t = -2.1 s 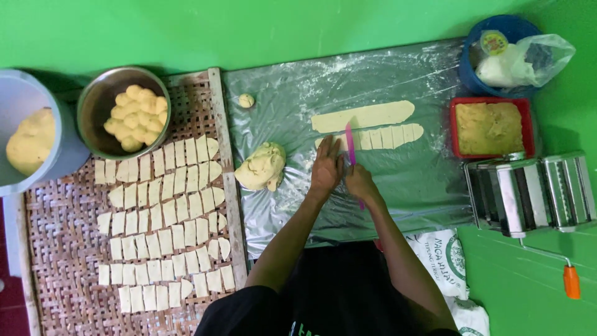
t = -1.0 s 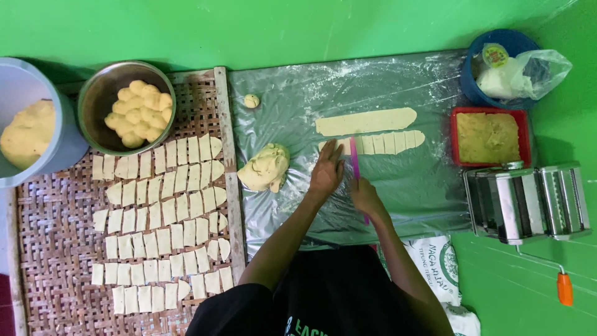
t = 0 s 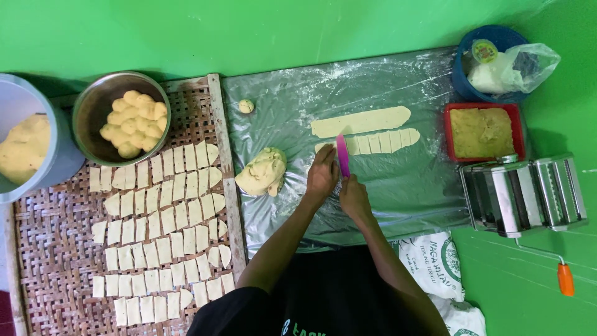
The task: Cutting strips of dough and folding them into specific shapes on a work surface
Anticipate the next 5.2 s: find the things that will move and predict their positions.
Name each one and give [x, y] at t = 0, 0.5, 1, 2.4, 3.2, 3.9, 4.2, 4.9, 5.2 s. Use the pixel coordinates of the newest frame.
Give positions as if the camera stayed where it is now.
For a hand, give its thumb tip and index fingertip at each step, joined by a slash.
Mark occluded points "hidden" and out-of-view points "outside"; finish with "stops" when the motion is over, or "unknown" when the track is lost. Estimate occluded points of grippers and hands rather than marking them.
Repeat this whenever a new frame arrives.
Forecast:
purple plastic spatula: [345, 171] [340, 170] [341, 169] [339, 173] [330, 170] [330, 169] [331, 173] [331, 173] [335, 182]
left hand: [335, 164]/[336, 151] [337, 165]/[337, 151] [336, 165]/[335, 151] [323, 156]/[321, 146] [323, 155]/[324, 146] [323, 155]/[323, 147] [317, 151]/[320, 143] [318, 149]/[318, 147] [317, 148]/[316, 147]
right hand: [346, 179]/[346, 186] [339, 188]/[342, 187] [338, 178]/[339, 184] [340, 181]/[339, 189] [328, 182]/[331, 185] [328, 181]/[330, 185] [330, 186]/[331, 190] [328, 184]/[332, 189] [334, 196]/[336, 201]

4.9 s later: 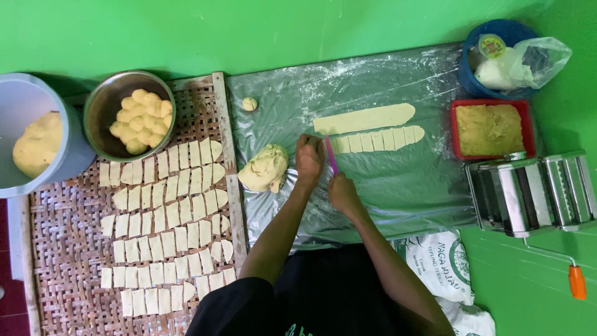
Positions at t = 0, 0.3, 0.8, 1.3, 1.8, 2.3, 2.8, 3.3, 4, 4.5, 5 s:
purple plastic spatula: [334, 168] [338, 178] [377, 188] [416, 178] [393, 181] stops
small rounded dough end piece: hidden hidden hidden hidden [328, 148] [315, 149] [332, 156] [329, 172] [282, 255] [263, 279] [245, 303]
small tapered dough end piece: [419, 133] [419, 133] [419, 133] [419, 133] [419, 133] [419, 133] [409, 129] [410, 128] [276, 237] [232, 293] [236, 295]
left hand: [322, 144]/[322, 142] [321, 143]/[320, 142] [322, 145]/[320, 145] [331, 145]/[329, 142] [332, 149]/[321, 140] [319, 153]/[310, 141] [336, 158]/[328, 149] [333, 173]/[326, 165] [282, 244]/[281, 241] [242, 295]/[243, 293] [248, 292]/[251, 292]
right hand: [331, 179]/[335, 184] [337, 192]/[340, 197] [377, 202]/[372, 205] [415, 188]/[410, 198] [399, 196]/[396, 185] [401, 160]/[404, 154] [407, 129]/[413, 127] [415, 128]/[414, 125] [283, 231]/[279, 228] [241, 282]/[241, 278] [248, 283]/[249, 279]

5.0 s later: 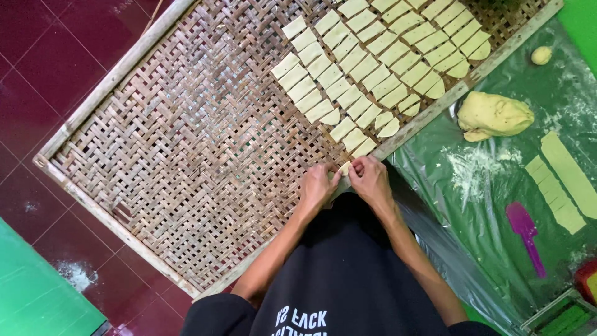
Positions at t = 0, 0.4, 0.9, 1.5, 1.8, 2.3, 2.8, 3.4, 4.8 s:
small rounded dough end piece: [347, 181] [321, 179] [332, 173] [333, 160] [335, 160] [317, 156] [299, 152] stops
rectangular dough piece: [573, 223] [573, 223] [573, 223] [573, 223] [573, 223] [573, 223] [573, 223] [563, 218] [576, 241]
left hand: [342, 175]/[338, 177] [332, 180]/[328, 174] [336, 180]/[334, 155] [330, 168]/[327, 151] [331, 167]/[327, 149] [337, 167]/[336, 156] [475, 206]/[473, 202] [544, 205]/[555, 200] [557, 205]/[555, 200]
right hand: [351, 170]/[353, 168] [349, 168]/[353, 166] [340, 172]/[339, 165] [339, 160]/[338, 155] [341, 159]/[341, 155] [391, 166]/[391, 163] [520, 216]/[524, 212] [556, 213]/[567, 209] [567, 241]/[580, 236]

